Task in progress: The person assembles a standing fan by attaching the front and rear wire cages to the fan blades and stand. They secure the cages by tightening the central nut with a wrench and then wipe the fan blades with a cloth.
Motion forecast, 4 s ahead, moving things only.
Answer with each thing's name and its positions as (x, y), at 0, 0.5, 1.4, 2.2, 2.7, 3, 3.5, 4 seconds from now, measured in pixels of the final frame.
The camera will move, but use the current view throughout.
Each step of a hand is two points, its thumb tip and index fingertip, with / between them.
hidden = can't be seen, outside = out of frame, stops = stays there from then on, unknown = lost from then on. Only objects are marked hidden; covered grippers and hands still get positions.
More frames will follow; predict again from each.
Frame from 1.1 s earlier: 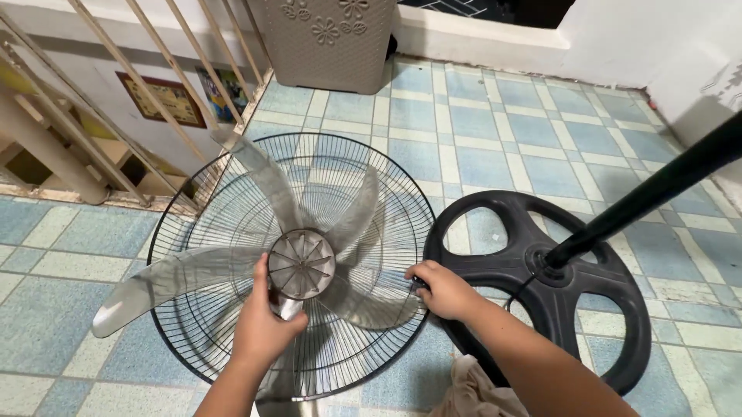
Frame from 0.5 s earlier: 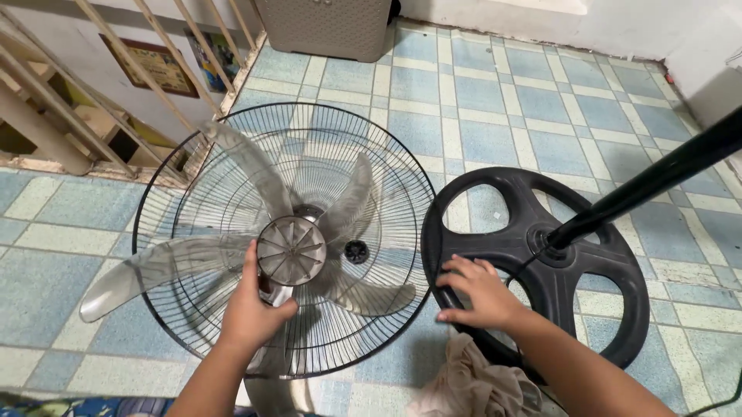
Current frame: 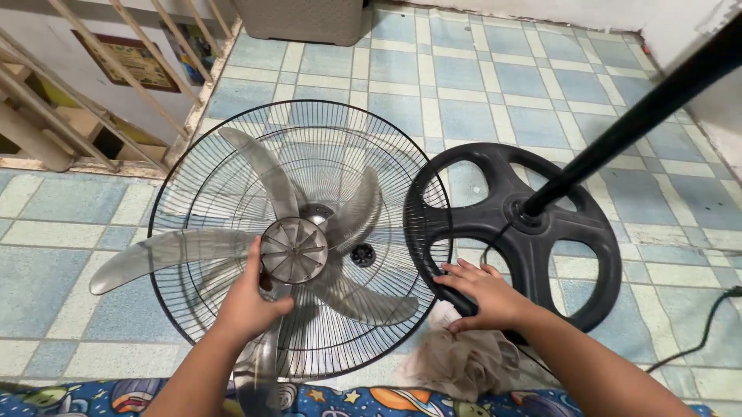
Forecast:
translucent five-blade fan propeller: (293, 250) (311, 263) (317, 212) (401, 207) (402, 202) (427, 202) (417, 221) (387, 251)
round black wire front fan cage: (301, 237) (321, 254) (310, 261) stops
off-white cloth: (461, 357) (461, 357) (507, 282) (462, 186) (497, 168) (533, 164) (501, 196) (588, 110)
left hand: (292, 302)/(253, 235) (310, 311)/(274, 247) (319, 270)/(269, 196) (393, 260)/(350, 227) (384, 265)/(344, 205) (419, 270)/(369, 194) (420, 255)/(365, 216) (381, 276)/(336, 238)
right hand: (452, 335)/(434, 279) (460, 347)/(445, 276) (517, 236)/(517, 229) (489, 166)/(491, 135) (509, 169)/(501, 154) (526, 159)/(501, 148) (497, 190)/(492, 163) (572, 105)/(637, 46)

